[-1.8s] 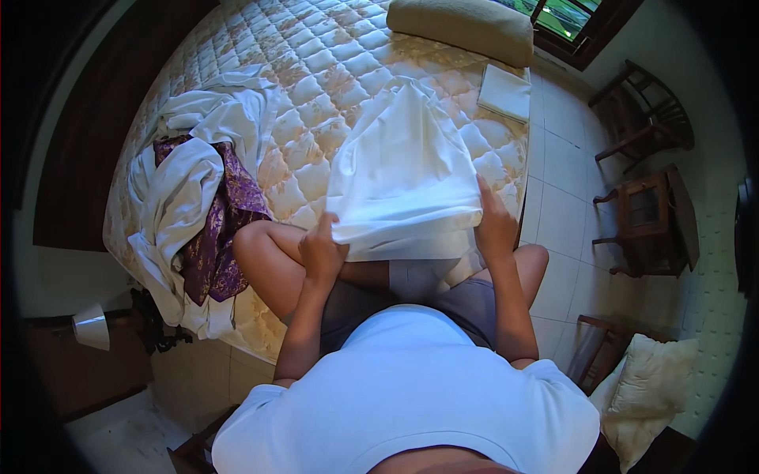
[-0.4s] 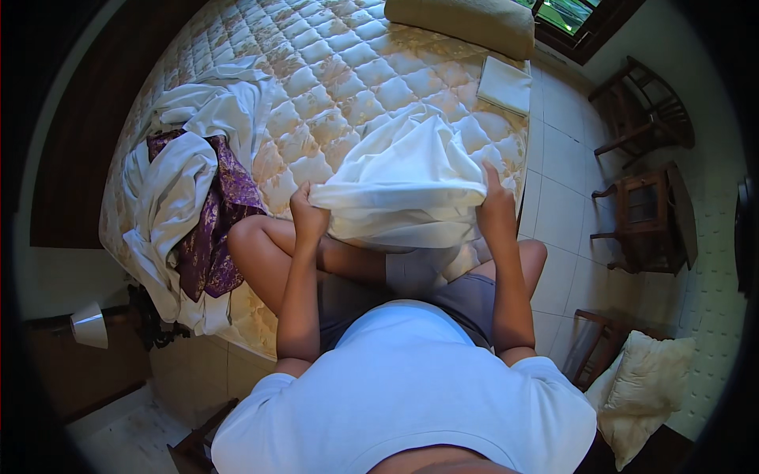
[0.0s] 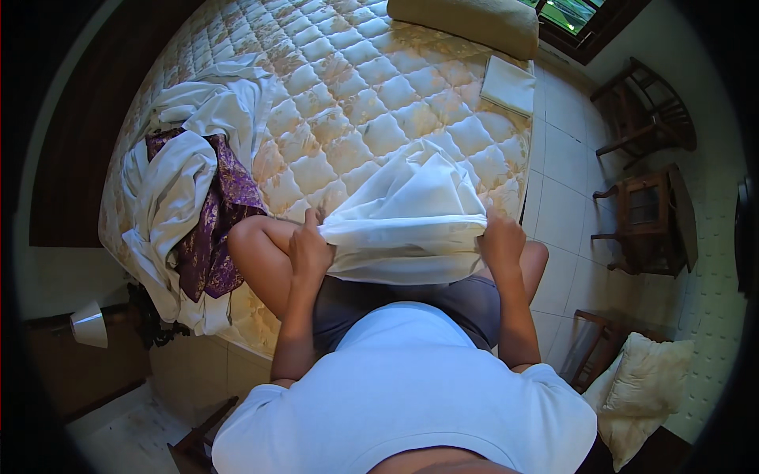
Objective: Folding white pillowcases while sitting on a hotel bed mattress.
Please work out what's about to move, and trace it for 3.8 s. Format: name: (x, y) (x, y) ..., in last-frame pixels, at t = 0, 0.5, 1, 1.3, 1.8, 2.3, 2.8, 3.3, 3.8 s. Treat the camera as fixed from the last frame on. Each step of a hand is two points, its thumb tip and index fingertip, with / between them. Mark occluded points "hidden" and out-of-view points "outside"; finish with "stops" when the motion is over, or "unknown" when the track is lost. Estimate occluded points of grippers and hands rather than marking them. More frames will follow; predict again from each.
white pillowcase: (403, 219) (407, 180) (400, 216) (393, 192) (395, 209) (395, 209) (397, 204) (401, 197) (406, 196)
left hand: (332, 227)/(321, 212) (326, 209)/(313, 205) (337, 196)/(338, 186) (360, 204)/(358, 187) (380, 229)/(372, 178) (357, 187)/(358, 184) (383, 229)/(374, 213) (277, 181)/(284, 176) (214, 133)/(214, 135)
right hand: (486, 225)/(489, 219) (490, 196)/(498, 195) (460, 193)/(461, 186) (425, 196)/(430, 175) (415, 230)/(425, 211) (417, 218)/(423, 200) (440, 192)/(437, 178) (532, 155)/(532, 150) (582, 116)/(572, 110)

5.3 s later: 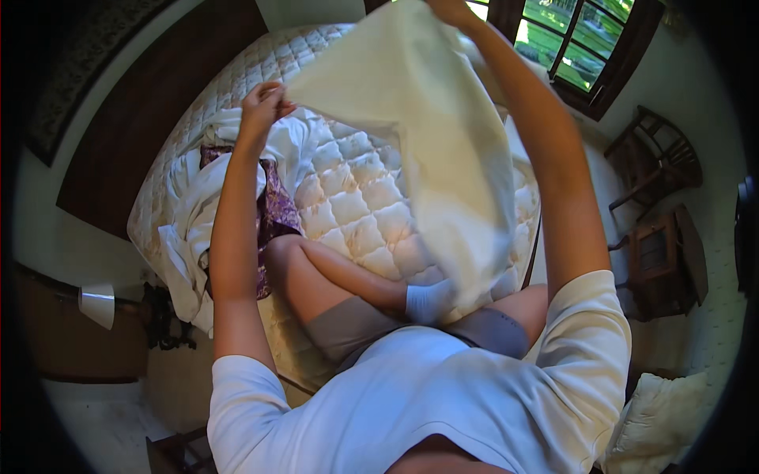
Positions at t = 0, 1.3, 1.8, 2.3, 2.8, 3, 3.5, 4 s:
white pillowcase: (433, 124) (418, 172) (424, 176) (410, 233) (409, 264) stops
left hand: (279, 90)/(279, 89) (296, 206)/(293, 210) (261, 190)/(256, 187) (239, 264)/(239, 266) (314, 188)/(307, 179) (322, 181)/(313, 173) (297, 179)/(297, 181) (298, 180)/(297, 180)
right hand: outside (501, 235)/(508, 230) (552, 230)/(558, 228) (547, 287)/(547, 281) (504, 222)/(511, 238) (476, 234)/(484, 236) (507, 236)/(513, 234) (519, 217)/(521, 209)

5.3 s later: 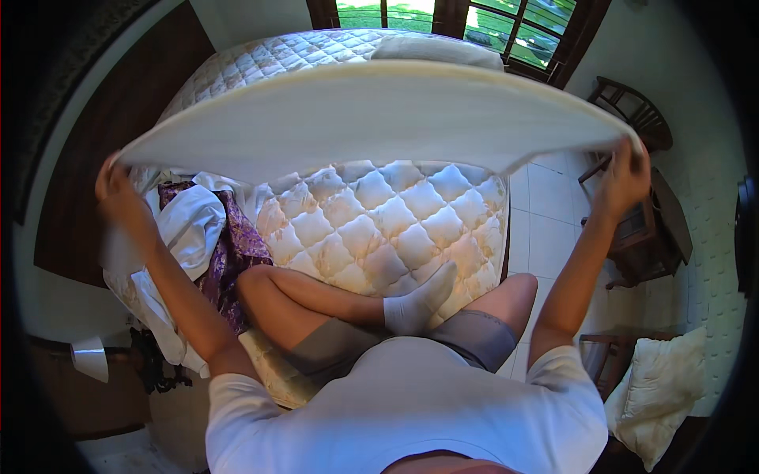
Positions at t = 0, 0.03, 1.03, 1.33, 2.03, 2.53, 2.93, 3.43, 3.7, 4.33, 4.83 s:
white pillowcase: (385, 118) (378, 117) (359, 236) (413, 178) (387, 204) (373, 119) (372, 124) (383, 210) (382, 210) (381, 187) (380, 189)
left hand: (115, 162)/(110, 154) (107, 185)/(103, 177) (331, 192)/(333, 154) (337, 242)/(335, 218) (195, 208)/(175, 200) (260, 83)/(257, 74) (285, 163)/(286, 156) (321, 284)/(326, 277) (316, 271)/(319, 261) (325, 194)/(323, 193) (327, 215)/(318, 206)
right hand: (622, 137)/(631, 131) (632, 162)/(639, 155) (403, 119)/(416, 110) (481, 75)/(496, 73) (610, 157)/(616, 144) (469, 50)/(473, 46) (471, 150)/(470, 143) (464, 268)/(462, 263) (462, 247)/(462, 241) (438, 173)/(444, 177) (440, 181)/(455, 173)

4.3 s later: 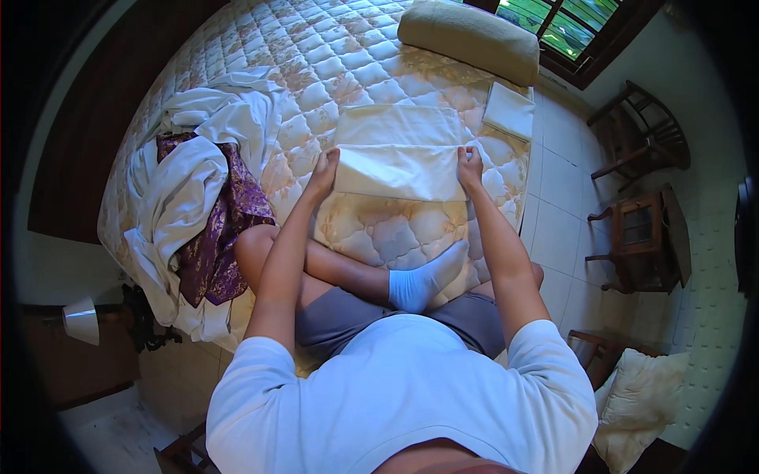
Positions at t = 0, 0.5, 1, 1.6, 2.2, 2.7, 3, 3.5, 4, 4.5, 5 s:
white pillowcase: (397, 152) (397, 154) (397, 171) (397, 171) (398, 171) (396, 178) (393, 181) (401, 178) (395, 173) (398, 175) (398, 187)
left hand: (337, 153)/(335, 151) (337, 175)/(328, 165) (335, 198)/(327, 185) (346, 198)/(335, 181) (371, 202)/(353, 167) (366, 205)/(355, 170) (368, 206)/(356, 172) (368, 206)/(356, 172) (352, 158)/(339, 158) (343, 126)/(341, 125) (327, 181)/(330, 174)
right hand: (459, 145)/(464, 150) (461, 154)/(477, 149) (462, 179)/(472, 166) (447, 182)/(462, 168) (438, 181)/(458, 157) (339, 139)/(339, 137) (342, 136)/(344, 134) (345, 132)/(350, 129) (425, 141)/(444, 124) (442, 130)/(447, 122) (464, 178)/(461, 175)

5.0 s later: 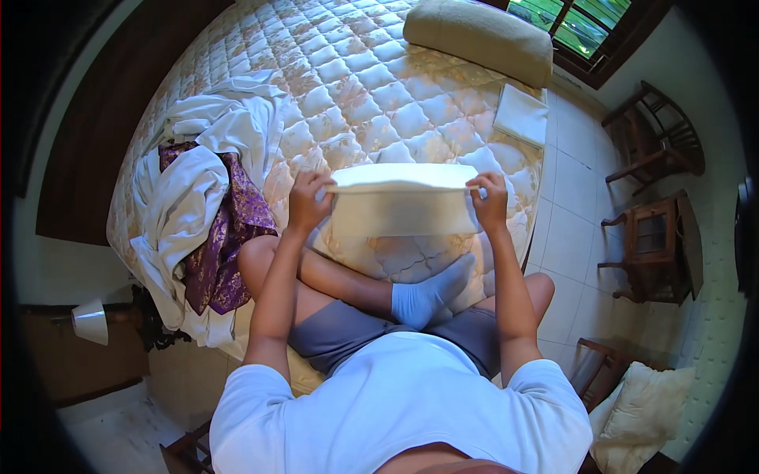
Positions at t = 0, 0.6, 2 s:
left hand: (330, 191)/(332, 184) (334, 225)/(338, 221) (371, 196)/(341, 170)
right hand: (472, 188)/(470, 185) (474, 222)/(468, 218) (443, 200)/(465, 170)

